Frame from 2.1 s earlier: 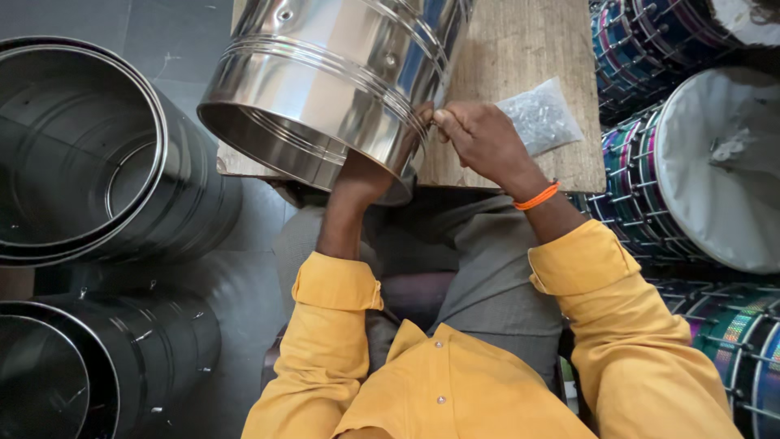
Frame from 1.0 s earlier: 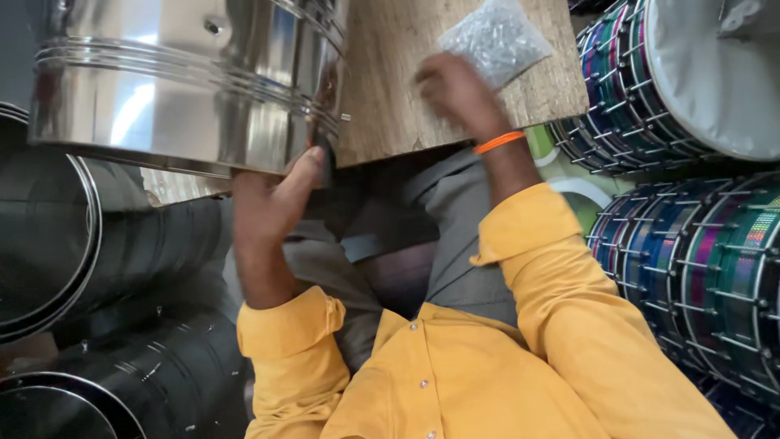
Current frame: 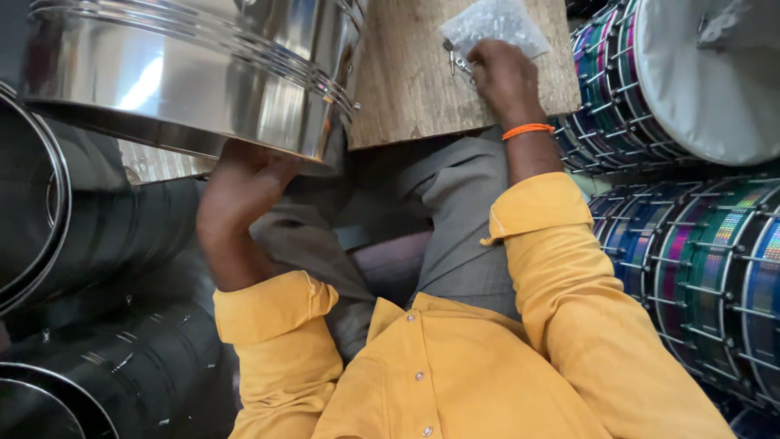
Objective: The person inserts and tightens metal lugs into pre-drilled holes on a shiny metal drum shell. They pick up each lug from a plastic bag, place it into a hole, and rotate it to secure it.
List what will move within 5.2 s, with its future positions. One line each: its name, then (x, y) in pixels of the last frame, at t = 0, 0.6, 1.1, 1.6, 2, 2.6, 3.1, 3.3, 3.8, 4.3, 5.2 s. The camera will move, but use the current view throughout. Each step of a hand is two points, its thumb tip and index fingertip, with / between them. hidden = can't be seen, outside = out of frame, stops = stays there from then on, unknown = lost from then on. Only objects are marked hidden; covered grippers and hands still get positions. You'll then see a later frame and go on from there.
shiny steel drum shell: (195, 67) (208, 51) (252, 34) (252, 34) (252, 34) (252, 34) (253, 72) (245, 61) (227, 53) outside (226, 32)
small metal lug: hidden (494, 30) (413, 136) (383, 169) (375, 182) (408, 126) (370, 100) (364, 93) (353, 83) (340, 85) (351, 97)
left hand: (297, 160)/(298, 130) (286, 160)/(281, 154) (389, 198)/(368, 160) (378, 192)/(370, 178) (372, 195)/(369, 187) (303, 202)/(312, 197) (269, 170)/(269, 156) (275, 130)/(257, 106) (333, 103)/(334, 82) (320, 108)/(320, 74) (335, 127)/(335, 98)
right hand: (477, 66)/(472, 55) (486, 37)/(495, 18) (419, 137)/(418, 124) (389, 175)/(380, 160) (385, 173)/(384, 171) (415, 133)/(413, 122) (384, 105)/(381, 93) (381, 92)/(377, 78) (365, 89)/(361, 75) (351, 88)/(347, 71) (360, 98)/(367, 94)

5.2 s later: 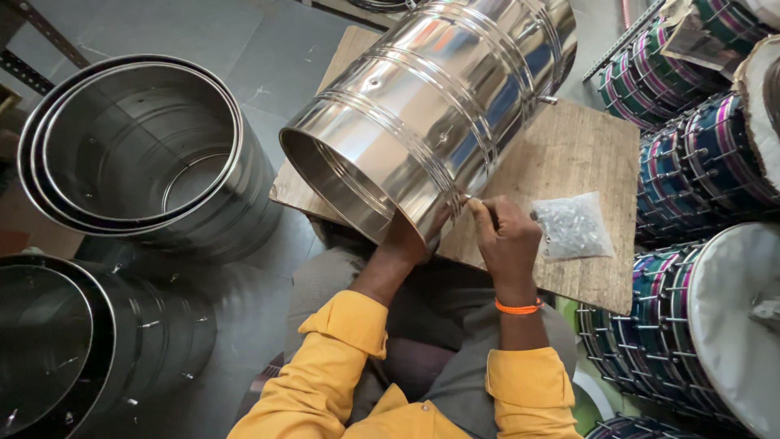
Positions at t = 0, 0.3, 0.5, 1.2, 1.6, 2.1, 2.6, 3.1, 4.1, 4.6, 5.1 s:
shiny steel drum shell: (427, 122) (427, 119) (430, 119) (431, 117) (431, 118) (432, 115) (427, 113) (418, 123) (410, 129) stops
right hand: (476, 203)/(481, 203) (475, 206)/(480, 196) (474, 203)/(481, 201) (476, 207)/(482, 200) (475, 204)/(481, 203) (477, 203)/(485, 195) (475, 204)/(483, 195) (473, 203)/(481, 195) (471, 202)/(477, 202) (470, 204)/(481, 194) (483, 192)/(475, 219)

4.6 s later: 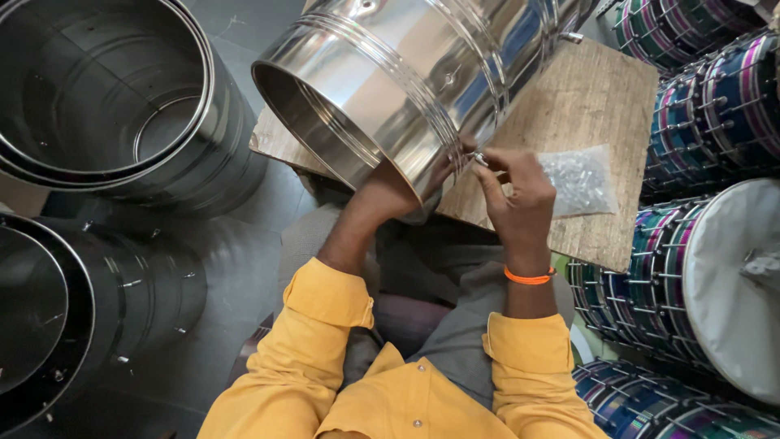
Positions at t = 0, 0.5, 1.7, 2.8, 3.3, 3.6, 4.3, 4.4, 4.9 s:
shiny steel drum shell: (412, 76) (413, 73) (398, 79) (428, 62) (400, 65) (399, 68) (418, 58) (423, 55) (439, 59)
small metal lug: (479, 159) (483, 151) (507, 142) (660, 163) (642, 150) (619, 145) (597, 135) (600, 136) (572, 140)
left hand: (449, 166)/(465, 138) (448, 169)/(468, 138) (441, 170)/(459, 141) (453, 164)/(472, 146) (423, 170)/(430, 155) (420, 172)/(430, 153) (418, 167)/(421, 153) (427, 162)/(431, 149) (461, 146)/(471, 133)
right hand: (480, 163)/(493, 151) (494, 148)/(483, 179) (482, 151)/(486, 155) (491, 159)/(508, 160) (490, 162)/(504, 151) (490, 157)/(499, 151) (483, 154)/(494, 150) (484, 158)/(496, 147) (491, 153)/(492, 152)

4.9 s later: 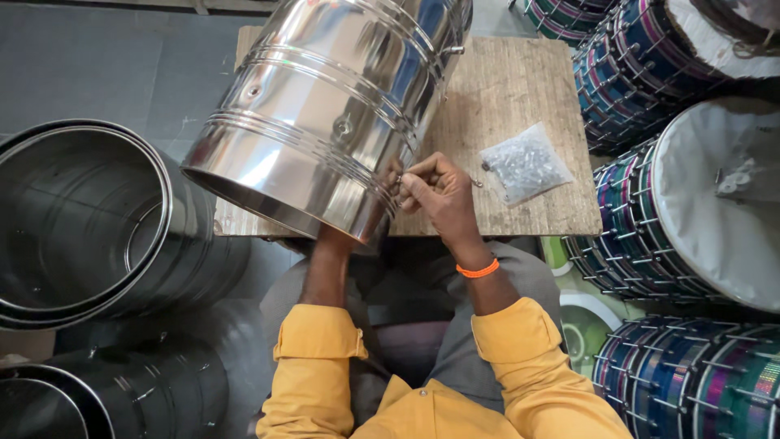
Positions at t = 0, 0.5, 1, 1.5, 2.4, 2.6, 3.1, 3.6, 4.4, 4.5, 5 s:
shiny steel drum shell: (331, 116) (334, 109) (329, 109) (327, 80) (333, 119) (344, 130) (346, 129) (305, 151) (307, 151) (309, 151) (304, 156)
small metal lug: (401, 179) (407, 180) (399, 190) (409, 166) (424, 192) stops
left hand: (382, 179)/(388, 164) (375, 192)/(383, 169) (383, 196)/(386, 174) (378, 171)/(381, 152) (380, 194)/(383, 206) (417, 222)/(403, 199) (398, 247)/(380, 218) (362, 236)/(361, 227) (357, 230)/(352, 221) stops
right hand: (408, 177)/(409, 176) (406, 187)/(412, 173) (406, 186)/(416, 186) (425, 161)/(418, 175) (407, 194)/(410, 165) (410, 195)/(404, 179) (504, 162)/(501, 147) (501, 168)/(488, 157) (490, 159)/(483, 150) stops

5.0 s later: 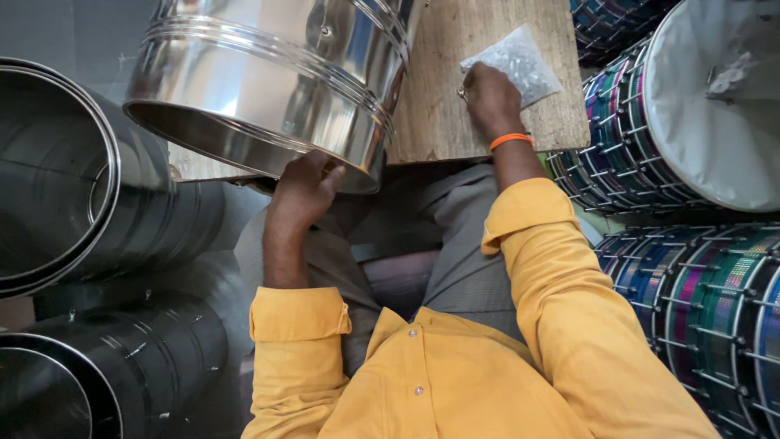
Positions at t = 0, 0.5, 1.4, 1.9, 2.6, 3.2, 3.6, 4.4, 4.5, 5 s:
shiny steel drum shell: (274, 79) (295, 55) (316, 70) (316, 70) (301, 53) (295, 42) (301, 13) (296, 11) (301, 13) (296, 17)
small metal lug: (463, 94) (450, 134) (419, 235) (448, 142) (399, 92) (395, 86) (397, 85) (396, 93) (401, 91) (401, 86)
left hand: (342, 171)/(334, 165) (331, 158)/(326, 152) (400, 192)/(418, 210) (392, 224)/(403, 210) (328, 147)/(321, 130) (372, 114)/(363, 103) (368, 103)/(379, 88) (372, 101)/(384, 84) (386, 102)/(391, 88) (380, 96)/(386, 79)
right hand: (475, 81)/(470, 75) (454, 104)/(460, 94) (421, 237)/(415, 231) (460, 134)/(458, 127) (412, 94)/(412, 82) (404, 91)/(405, 79) (404, 89)/(404, 76) (405, 99)/(402, 81) (404, 96)/(404, 84) (411, 94)/(410, 74)

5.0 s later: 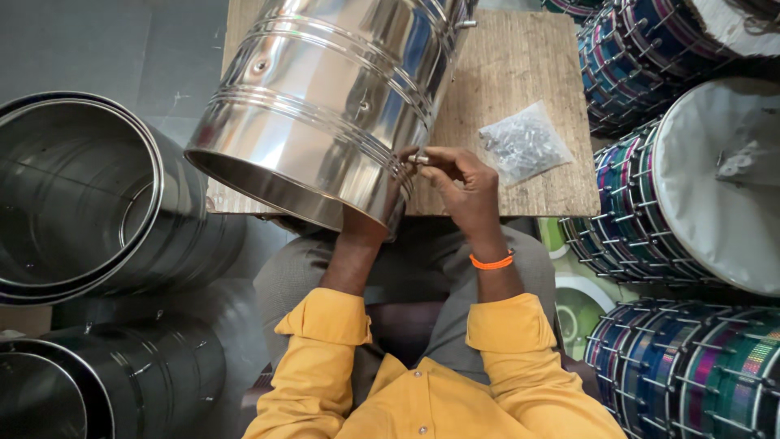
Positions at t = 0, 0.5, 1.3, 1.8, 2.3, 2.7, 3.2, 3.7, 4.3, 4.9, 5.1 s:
shiny steel drum shell: (331, 104) (333, 104) (328, 101) (333, 104) (340, 110) (342, 102) (346, 103) (346, 107) (344, 110) (347, 109) (352, 108)
small metal lug: (419, 160) (420, 163) (411, 165) (419, 165) (418, 165) (424, 166) (427, 167) (418, 177) (430, 175) (427, 170) (427, 169)
left hand: (399, 166)/(406, 150) (410, 168)/(408, 160) (386, 173)/(395, 150) (400, 177)/(404, 159) (393, 179)/(396, 163) (384, 177)/(385, 158) (392, 180)/(388, 157) (391, 172)/(391, 153) (409, 183)/(405, 159) (399, 189)/(395, 164) (387, 182)/(382, 158)
right hand: (428, 168)/(429, 151) (422, 159)/(428, 183) (419, 170)/(419, 157) (422, 167)/(424, 157) (424, 171)/(426, 159) (428, 173)/(429, 159) (434, 166)/(433, 168) (425, 181)/(425, 172) (432, 175)/(435, 176) stops

